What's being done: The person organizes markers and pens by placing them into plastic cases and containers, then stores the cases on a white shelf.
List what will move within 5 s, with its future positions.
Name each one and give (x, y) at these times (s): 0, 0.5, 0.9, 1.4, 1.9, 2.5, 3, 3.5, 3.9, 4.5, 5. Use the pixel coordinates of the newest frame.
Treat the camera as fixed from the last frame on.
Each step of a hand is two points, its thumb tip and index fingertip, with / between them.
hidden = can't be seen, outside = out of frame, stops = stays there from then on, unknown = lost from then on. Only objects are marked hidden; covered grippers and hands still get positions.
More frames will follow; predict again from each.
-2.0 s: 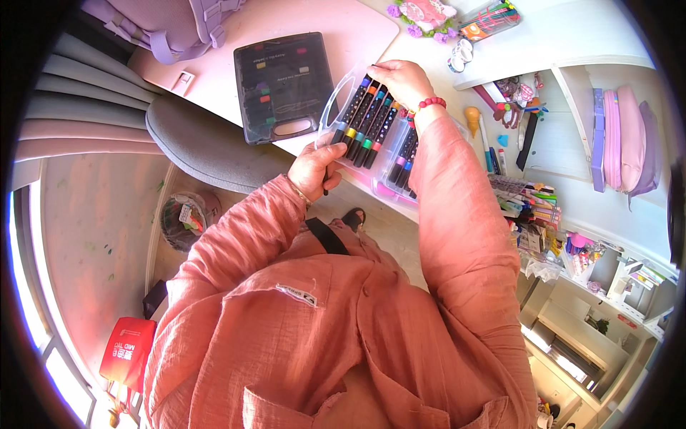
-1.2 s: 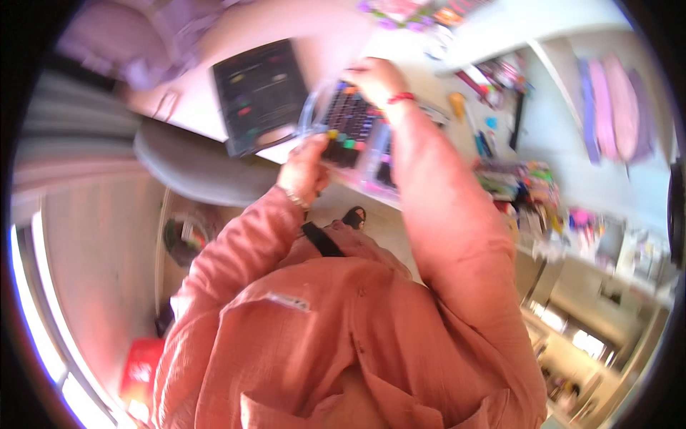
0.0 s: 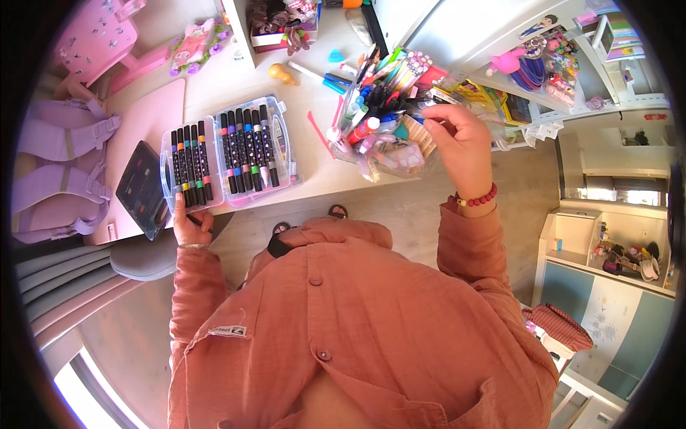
black pen: hidden hidden hidden hidden (384, 100) (391, 94) (403, 89) (389, 104) hidden hidden hidden
blue pen: hidden hidden hidden hidden hidden hidden hidden hidden (396, 121) (404, 99) (390, 104)
right hand: (430, 123)/(429, 114) (421, 107)/(420, 96) (411, 98)/(413, 86) (400, 97)/(401, 90) (393, 101)/(393, 87) (407, 83)/(411, 76) (426, 74)/(429, 66) (404, 105)/(402, 90) (406, 123)/(396, 112) (431, 89)/(427, 76) (409, 102)/(407, 89)

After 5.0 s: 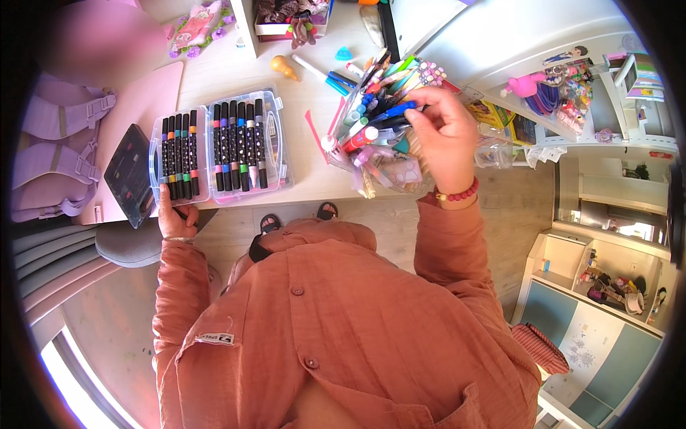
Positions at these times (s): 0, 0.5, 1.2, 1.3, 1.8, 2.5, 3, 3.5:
blue pen: (390, 114) (376, 122) stops
right hand: (412, 114)/(411, 99) (411, 113)/(416, 109) (409, 120)/(407, 108) (418, 115)/(419, 102) (413, 121)/(412, 110) (410, 118)/(417, 105) (414, 112)/(421, 107) (430, 108)/(435, 102)

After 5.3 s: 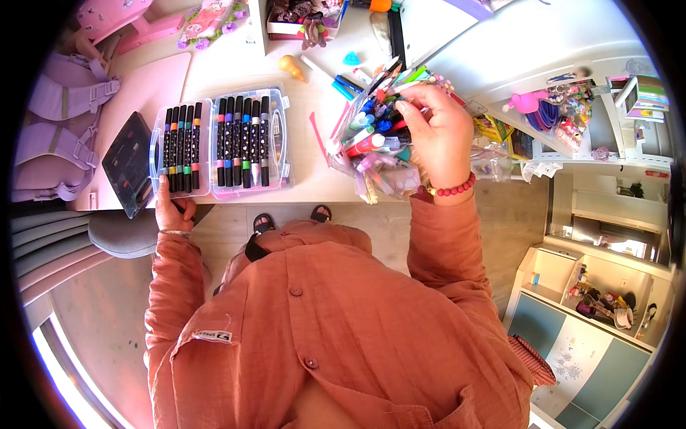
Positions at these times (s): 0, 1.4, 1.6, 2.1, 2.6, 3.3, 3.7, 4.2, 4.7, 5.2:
clear plastic marker case: (212, 145) (205, 145) (200, 144) (197, 145) (194, 145) (194, 147) (194, 147) (195, 147) (202, 150) (207, 148)
black and clear gel pen: hidden hidden hidden hidden hidden hidden hidden hidden (388, 113) (419, 105)
right hand: (398, 104)/(404, 100) (404, 159)/(413, 137) (401, 159)/(406, 134) (398, 166)/(405, 140) (396, 161)/(411, 126) (400, 159)/(395, 128) (392, 170)/(383, 143) (404, 157)/(403, 133) (389, 115)/(395, 113) (432, 94)/(435, 88)

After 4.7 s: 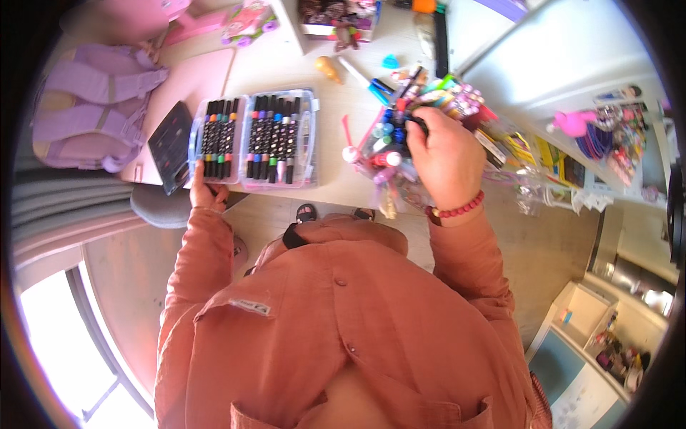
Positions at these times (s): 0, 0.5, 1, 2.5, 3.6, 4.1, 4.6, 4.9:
black and clear gel pen: (415, 123) (443, 118) (465, 110) (424, 110) hidden hidden hidden hidden
right hand: (415, 125)/(422, 123) (458, 106)/(462, 98) (521, 107)/(519, 96) (437, 114)/(443, 110) (442, 185)/(452, 157) (433, 175)/(438, 143) (435, 150)/(434, 115) (422, 137)/(420, 107)

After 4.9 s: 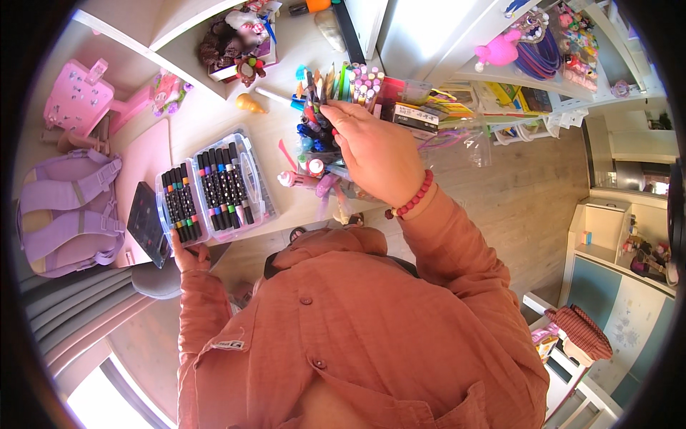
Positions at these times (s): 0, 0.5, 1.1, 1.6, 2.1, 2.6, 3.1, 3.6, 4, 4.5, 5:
clear plastic marker case: (199, 194) (202, 197) (202, 195) (202, 193) (214, 189) (212, 191) (217, 190) (219, 192) (219, 192) (209, 196) (220, 189)
left hand: (170, 230)/(189, 232) (171, 231)/(188, 231) (170, 229)/(187, 229) (170, 228)/(191, 229) (179, 226)/(192, 222) (180, 229)/(192, 217) (181, 229)/(198, 222) (186, 232)/(199, 226) (194, 234)/(199, 227) (198, 240)/(200, 227) (195, 236)/(198, 221)
right hand: (344, 136)/(329, 109) (328, 123)/(327, 114) (334, 115)/(330, 104) (381, 173)/(380, 161) (306, 252)/(297, 239) (276, 248)/(269, 224) (235, 263)/(218, 226) (238, 259)/(228, 219) (237, 258)/(227, 223) (257, 225)/(257, 208) (275, 207)/(276, 177)

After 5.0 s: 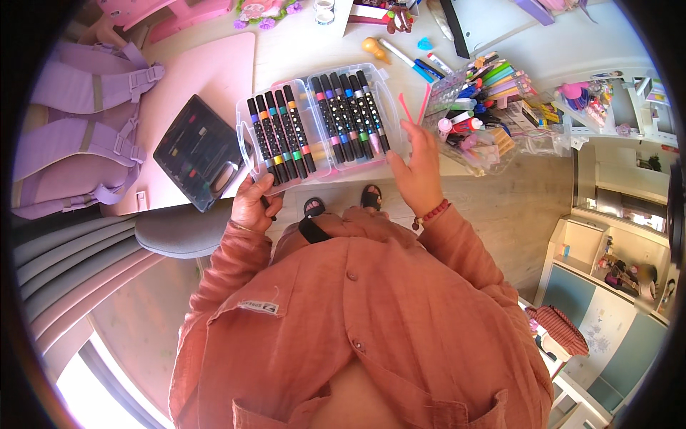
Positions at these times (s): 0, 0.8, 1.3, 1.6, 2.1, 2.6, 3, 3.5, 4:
clear plastic marker case: (316, 124) (313, 127) (307, 127) (303, 128) (303, 126) (308, 127) stops
white marker with light blue cap: (406, 60) (406, 60) (406, 60) (406, 60) (406, 60) (398, 64) (389, 56) (351, 71) (341, 93)
left hand: (268, 175)/(270, 158) (264, 176)/(265, 160) (260, 178)/(262, 166) (257, 177)/(257, 167) (254, 167)/(263, 167) (255, 164)/(270, 167) (257, 164)/(269, 168) (257, 164)/(273, 165) (258, 164)/(273, 162)
right hand: (394, 153)/(407, 124) (393, 148)/(400, 123) (377, 155)/(396, 123) (377, 155)/(395, 119) (370, 73)/(378, 49) (400, 75)/(407, 65) (396, 62)/(399, 56) (351, 62)/(349, 62) (338, 86)/(338, 79)

